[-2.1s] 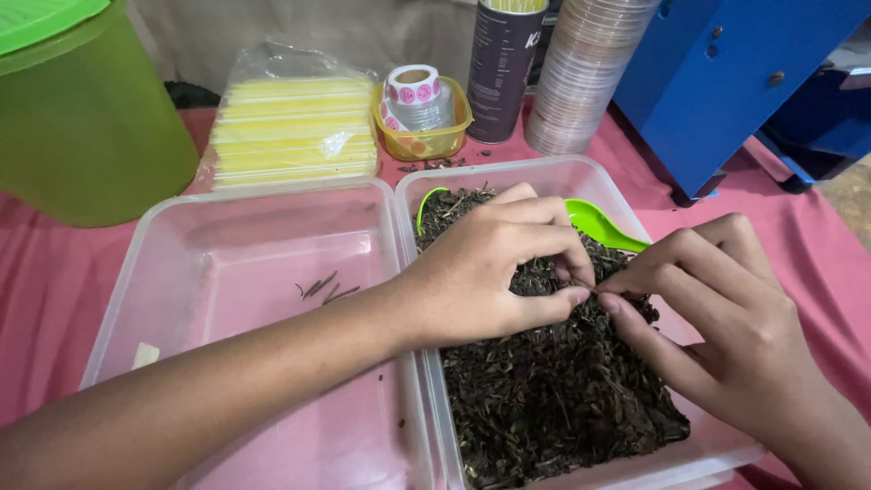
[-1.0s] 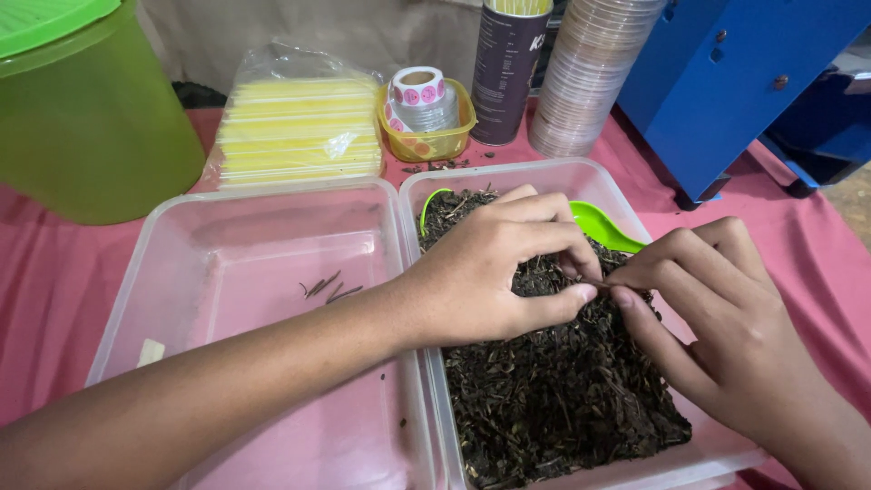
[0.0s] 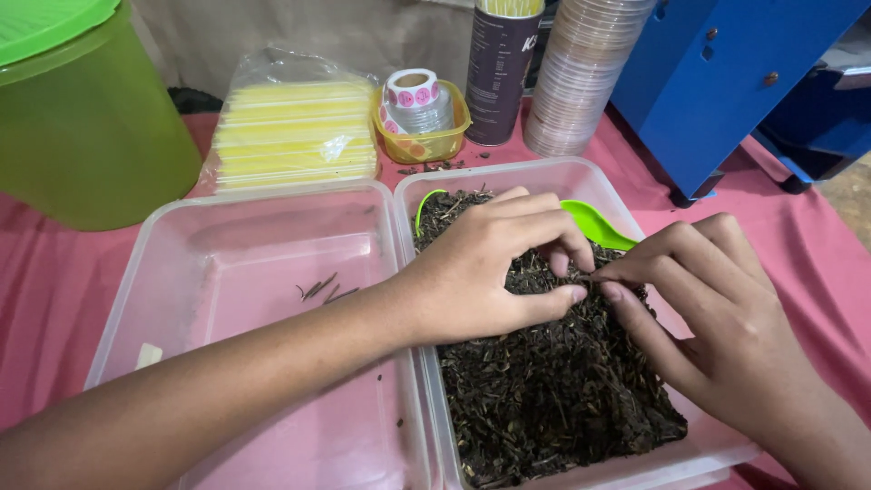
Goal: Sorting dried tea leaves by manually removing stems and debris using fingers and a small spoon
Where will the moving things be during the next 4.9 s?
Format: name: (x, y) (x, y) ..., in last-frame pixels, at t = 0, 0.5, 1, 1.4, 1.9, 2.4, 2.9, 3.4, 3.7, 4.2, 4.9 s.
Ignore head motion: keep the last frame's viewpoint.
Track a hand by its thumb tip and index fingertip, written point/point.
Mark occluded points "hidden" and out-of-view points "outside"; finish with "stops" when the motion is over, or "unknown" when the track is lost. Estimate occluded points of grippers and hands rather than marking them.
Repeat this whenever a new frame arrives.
left hand: (583, 290)/(582, 269) (584, 288)/(575, 280) (584, 294)/(579, 284) (590, 294)/(572, 289) (586, 296)/(580, 278) (584, 288)/(573, 286) (585, 291)/(575, 284) (585, 282)/(573, 282) (583, 288)/(571, 284) (590, 298)/(579, 283) (592, 300)/(580, 286)

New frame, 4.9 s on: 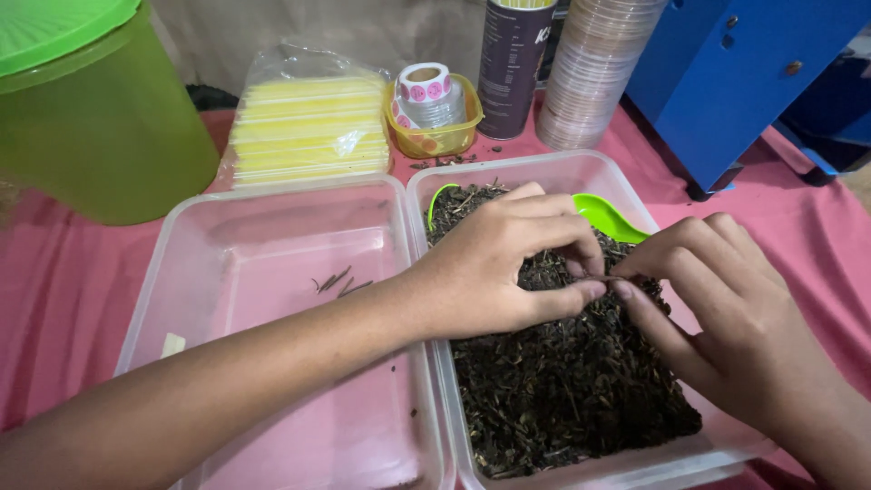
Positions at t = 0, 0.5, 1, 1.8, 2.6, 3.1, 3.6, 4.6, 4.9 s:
thin brown tea stem: (604, 279) (610, 278) (609, 279) (612, 278) (607, 275) (608, 272) (609, 278) (571, 218) hidden
left hand: (604, 292)/(592, 278) (603, 284)/(586, 280) (601, 287)/(586, 282) (602, 284)/(592, 279) (602, 283)/(587, 282) (597, 269)/(586, 268) (602, 283)/(592, 280) (570, 226)/(561, 228) (540, 205)/(522, 208)
right hand: (620, 286)/(628, 278) (622, 292)/(619, 275) (619, 295)/(619, 280) (614, 301)/(607, 265) (620, 291)/(621, 276) (615, 297)/(615, 271) (618, 292)/(620, 280) (578, 244)/(602, 239) (543, 219)/(553, 205)

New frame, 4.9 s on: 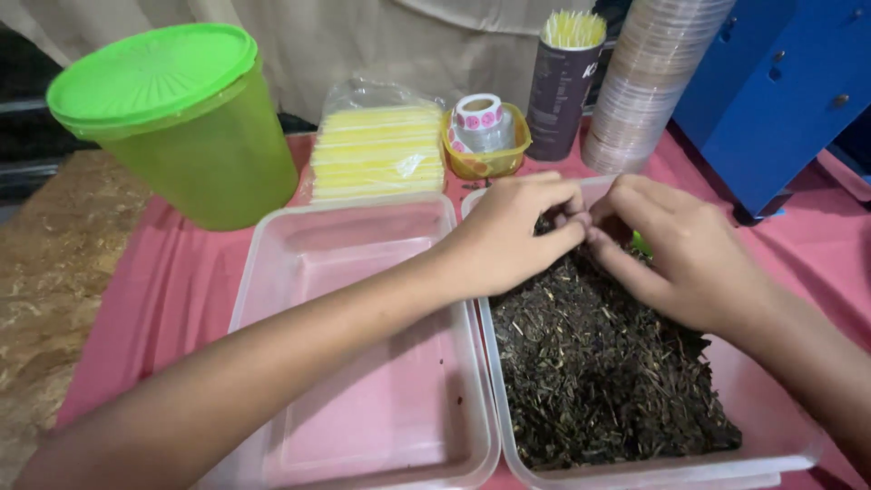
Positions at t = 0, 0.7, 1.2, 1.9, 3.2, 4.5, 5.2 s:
left hand: (587, 226)/(571, 229) (582, 243)/(564, 246) (581, 247)/(568, 240) (578, 258)/(572, 248) (576, 245)/(564, 247) (584, 267)/(575, 256) (579, 261)/(570, 255)
right hand: (590, 239)/(600, 227) (587, 259)/(594, 249) (597, 260)/(593, 249) (596, 259)/(601, 246) (599, 259)/(602, 240) (591, 267)/(587, 253) (586, 268)/(595, 253)

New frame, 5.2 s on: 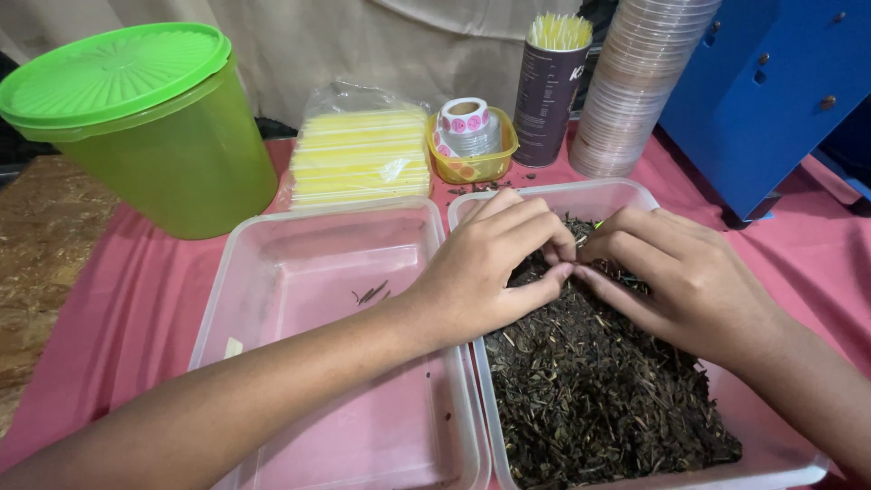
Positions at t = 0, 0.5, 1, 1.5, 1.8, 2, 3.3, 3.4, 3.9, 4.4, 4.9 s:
green plastic spoon: (599, 225) (599, 225) (599, 225) (599, 225) (599, 225) (599, 225) (599, 225) (599, 225) (599, 225) (695, 245) (659, 265)
left hand: (570, 269)/(562, 263) (569, 280)/(563, 260) (571, 273)/(566, 259) (571, 270)/(560, 256) (575, 276)/(564, 261) (569, 269)/(560, 259) (377, 316)/(369, 318) (381, 314)/(371, 317) (592, 280)/(587, 259) (607, 263)/(598, 260) (600, 264)/(593, 260)
right hand: (578, 277)/(586, 261) (586, 282)/(590, 266) (585, 282)/(584, 262) (590, 280)/(582, 261) (591, 279)/(588, 264) (588, 270)/(585, 251) (624, 244)/(623, 234) (661, 239)/(658, 226) (690, 275)/(684, 253) (712, 264)/(712, 243) (694, 283)/(701, 287)

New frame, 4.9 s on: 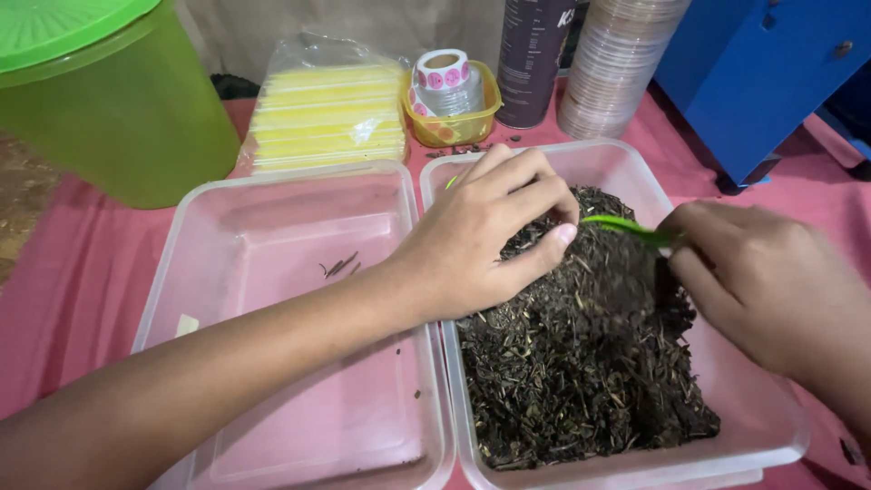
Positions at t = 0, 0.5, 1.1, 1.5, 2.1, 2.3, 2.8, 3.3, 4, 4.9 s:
green plastic spoon: (629, 227) (581, 255) (584, 233) (568, 204) (548, 227) (533, 244) (564, 168) (543, 240) (581, 189) (525, 249)
left hand: (573, 229)/(567, 224) (549, 186)/(548, 204) (541, 178)/(534, 200) (537, 194)/(539, 197) (535, 191)/(540, 193) (539, 188)/(538, 194) (528, 177)/(530, 187) (525, 173)/(531, 187) (588, 283)/(584, 260) (519, 165)/(524, 181)
right hand: (678, 249)/(685, 253) (634, 268)/(617, 248) (638, 262)/(629, 235) (623, 230)/(617, 214) (607, 251)/(578, 225) (613, 258)/(568, 233) (644, 189)/(631, 162) (607, 223)/(569, 222) (644, 209)/(609, 181) (635, 241)/(594, 213)

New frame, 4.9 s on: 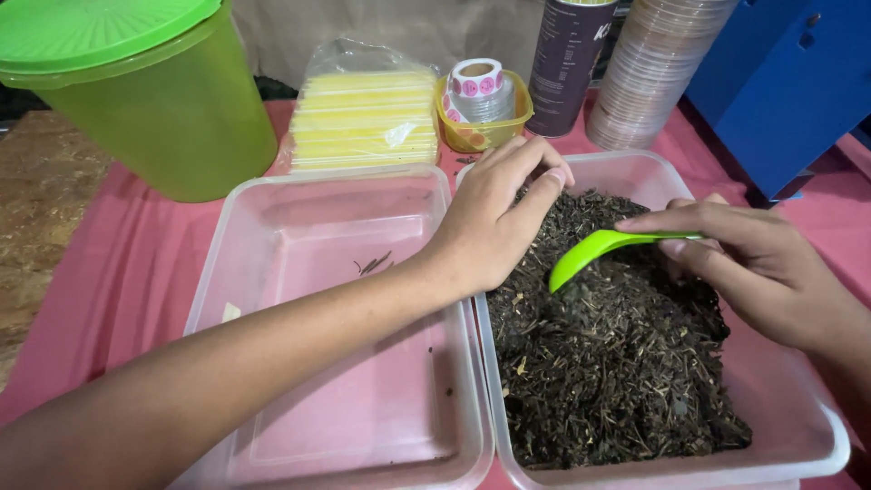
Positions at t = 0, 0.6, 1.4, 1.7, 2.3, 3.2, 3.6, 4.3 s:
green plastic spoon: (607, 242) (590, 252) (615, 209) (618, 211) (615, 211) (625, 206) (653, 192) (605, 214)
left hand: (561, 171)/(564, 187) (609, 332)/(608, 279) (554, 250)/(543, 258) (554, 266)/(540, 266) (561, 268)/(543, 270) (560, 250)/(548, 247) (584, 227)/(583, 221) (539, 171)/(550, 160)
right hand: (669, 250)/(629, 222) (675, 236)/(629, 225) (664, 219)/(631, 195) (666, 220)/(633, 196) (662, 218)/(629, 196) (671, 215)/(637, 194) (693, 205)/(670, 186) (669, 215)/(633, 227)

